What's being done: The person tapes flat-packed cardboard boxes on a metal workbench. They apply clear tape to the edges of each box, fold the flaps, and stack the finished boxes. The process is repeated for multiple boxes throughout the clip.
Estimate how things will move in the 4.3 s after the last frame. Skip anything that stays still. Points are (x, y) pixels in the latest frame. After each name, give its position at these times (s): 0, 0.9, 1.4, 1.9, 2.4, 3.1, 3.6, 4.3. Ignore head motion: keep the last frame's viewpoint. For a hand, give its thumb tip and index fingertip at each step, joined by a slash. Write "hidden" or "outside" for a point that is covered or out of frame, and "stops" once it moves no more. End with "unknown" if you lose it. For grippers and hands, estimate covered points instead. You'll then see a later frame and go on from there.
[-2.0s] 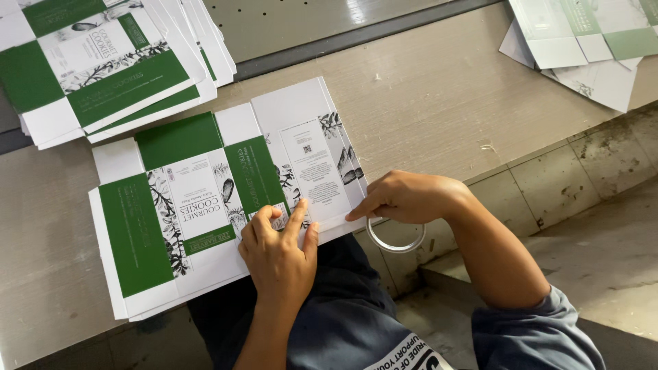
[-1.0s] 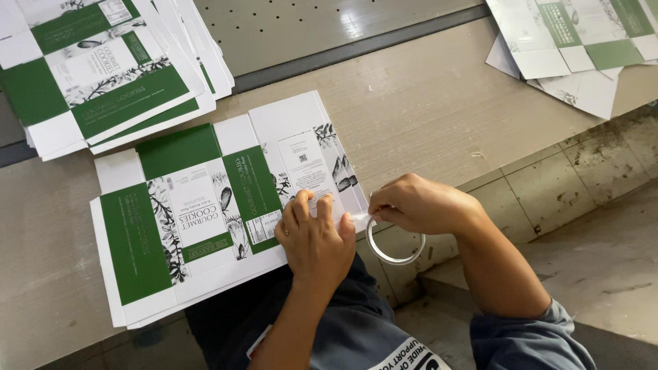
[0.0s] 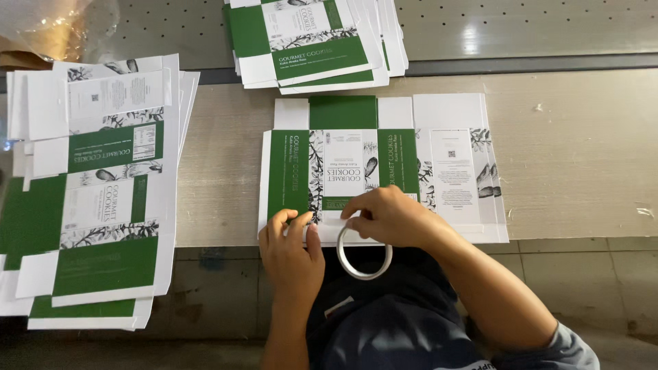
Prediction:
roll of white tape: (365, 252) (381, 249) (390, 254) (396, 255) (438, 323) (465, 150) (468, 148) (503, 150)
left hand: (310, 226)/(312, 216) (319, 223)/(308, 217) (318, 222)/(307, 216) (352, 229)/(334, 207) (359, 223)/(331, 206) (417, 134)/(422, 120) (423, 123)/(422, 117) (430, 128)/(422, 117)
right hand: (355, 221)/(343, 221) (360, 226)/(346, 228) (371, 228)/(349, 229) (384, 229)/(383, 225) (406, 306)/(397, 308) (457, 128)/(448, 125) (458, 127)/(448, 126) (471, 132)/(484, 135)

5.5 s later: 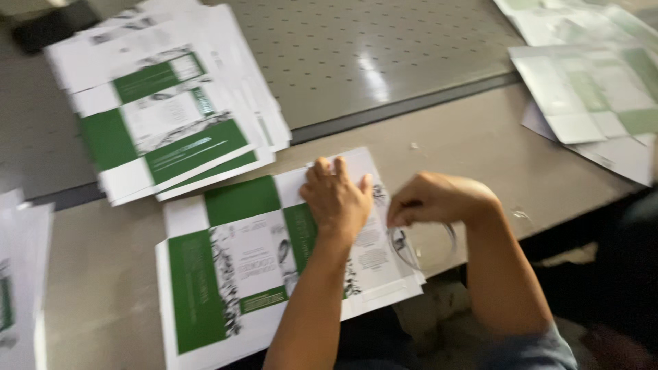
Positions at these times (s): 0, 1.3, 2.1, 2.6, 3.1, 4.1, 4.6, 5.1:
roll of white tape: (424, 243) (413, 317) (353, 330) (350, 330) (349, 329) (416, 293) (416, 297) (433, 279)
flat green and white cookie box: (288, 257) (243, 243) (277, 206) stops
left hand: (367, 181)/(342, 166) (163, 369)/(147, 353) (281, 323)/(282, 306) (276, 322)/(284, 305) (301, 313)/(283, 305) (305, 313)/(283, 304) (366, 287)/(370, 253) (376, 275)/(362, 249)
right hand: (392, 223)/(392, 226) (419, 280)/(400, 275) (333, 303)/(321, 303) (326, 303)/(320, 309) (327, 301)/(321, 307) (373, 280)/(394, 274) (374, 282)/(388, 276) (411, 266)/(407, 262)

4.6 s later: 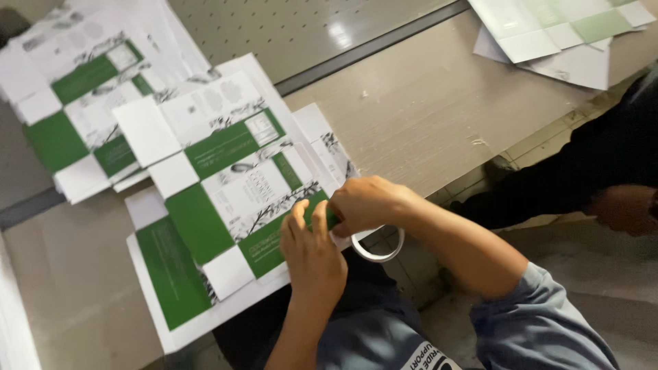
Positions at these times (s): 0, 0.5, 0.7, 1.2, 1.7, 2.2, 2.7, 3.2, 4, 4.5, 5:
roll of white tape: (377, 237) (390, 217) (391, 219) (383, 259) (371, 239) (388, 236) (259, 148) (311, 229) (314, 260) (264, 310) (275, 313)
flat green and white cookie box: (228, 173) (228, 173) (228, 173) (228, 173) (228, 173) (236, 154) (109, 94) (125, 111) stops
left hand: (329, 237)/(324, 204) (338, 225)/(320, 203) (341, 224)/(320, 202) (339, 225)/(320, 198) (248, 288)/(225, 274) (226, 302)/(199, 287) (230, 297)/(189, 279) (170, 183)/(186, 188) (219, 272)/(214, 251) (202, 318)/(205, 302) (208, 308)/(205, 303)
right hand: (335, 231)/(350, 223) (366, 208)/(364, 206) (368, 209)/(364, 205) (374, 226)/(363, 227) (346, 219)/(345, 205) (349, 210)/(345, 174) (219, 139)/(221, 115) (263, 209)/(251, 204) (314, 255)/(308, 244) (236, 293)/(236, 292) (245, 290)/(246, 291)

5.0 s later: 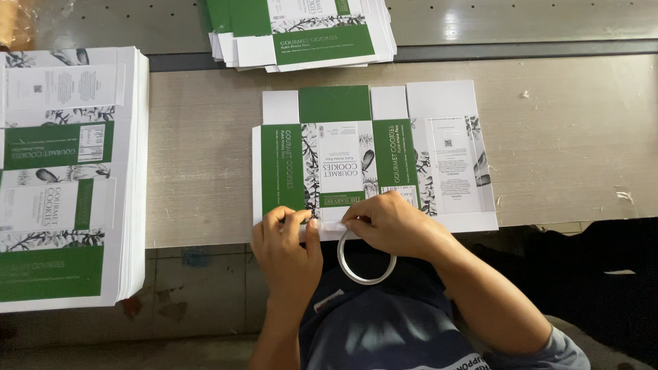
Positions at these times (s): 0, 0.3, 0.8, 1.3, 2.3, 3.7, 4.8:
roll of white tape: (367, 256) (373, 251) (401, 250) (400, 250) (495, 250) (524, 239) (572, 270)
left hand: (312, 222)/(309, 216) (321, 220)/(308, 217) (318, 222)/(307, 216) (354, 224)/(337, 194) (429, 216)/(432, 193) (441, 220)/(435, 194) (486, 214)/(475, 181)
right hand: (350, 222)/(344, 224) (355, 224)/(340, 205) (381, 226)/(358, 226) (387, 225)/(377, 219) (479, 225)/(471, 221) (498, 218)/(478, 219) (545, 235)/(536, 240)

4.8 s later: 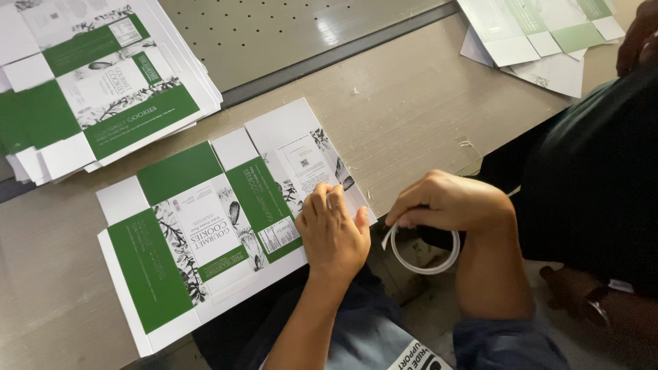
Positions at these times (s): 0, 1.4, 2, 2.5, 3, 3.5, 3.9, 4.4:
roll of white tape: (425, 244) (400, 214) (387, 201) (463, 185) (453, 127) (377, 209) (364, 251) (367, 249)
flat green and white cookie box: (234, 224) (229, 226) (220, 221) (304, 104) (464, 47) stops
left hand: (362, 214)/(338, 190) (315, 252)/(315, 234) (319, 249)/(316, 236) (345, 280)/(338, 272) (304, 271)/(304, 252) (300, 272)/(300, 251) (304, 248)/(304, 234) (308, 240)/(302, 231)
right hand: (393, 222)/(391, 229) (370, 188)/(371, 199) (356, 178)/(366, 196) (427, 162)/(425, 147) (440, 92)/(425, 103) (377, 188)/(365, 183) (338, 233)/(335, 234) (339, 232)/(338, 234)

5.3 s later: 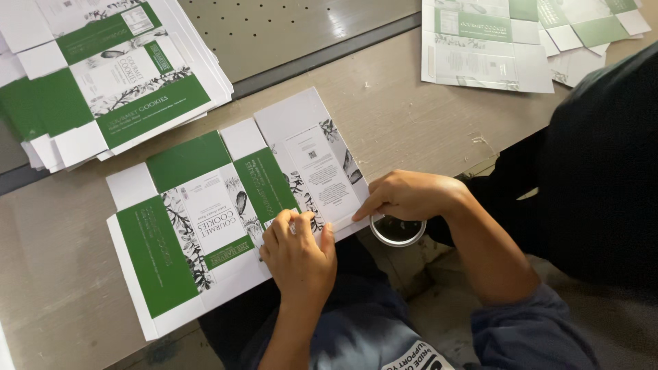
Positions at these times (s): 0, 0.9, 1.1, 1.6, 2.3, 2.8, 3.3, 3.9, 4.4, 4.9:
roll of white tape: (398, 221) (396, 222) (401, 219) (402, 220) (335, 158) (319, 140) (315, 135) (337, 128) (334, 130) (345, 121)
left hand: (327, 228)/(310, 219) (345, 220)/(341, 200) (353, 218)/(341, 202) (362, 213)/(340, 199) (268, 150)/(269, 145) (268, 144)/(272, 146) (275, 135)/(270, 141) (276, 135)/(271, 138) (304, 127)/(289, 117) (316, 119)/(286, 114)
right hand: (376, 210)/(355, 218) (372, 212)/(354, 217) (378, 206)/(369, 200) (383, 199)/(383, 201) (313, 144)/(308, 140) (302, 126)/(293, 130) (298, 121)/(292, 131) (310, 126)/(324, 120) (305, 131)/(315, 94) (337, 105)/(330, 112)

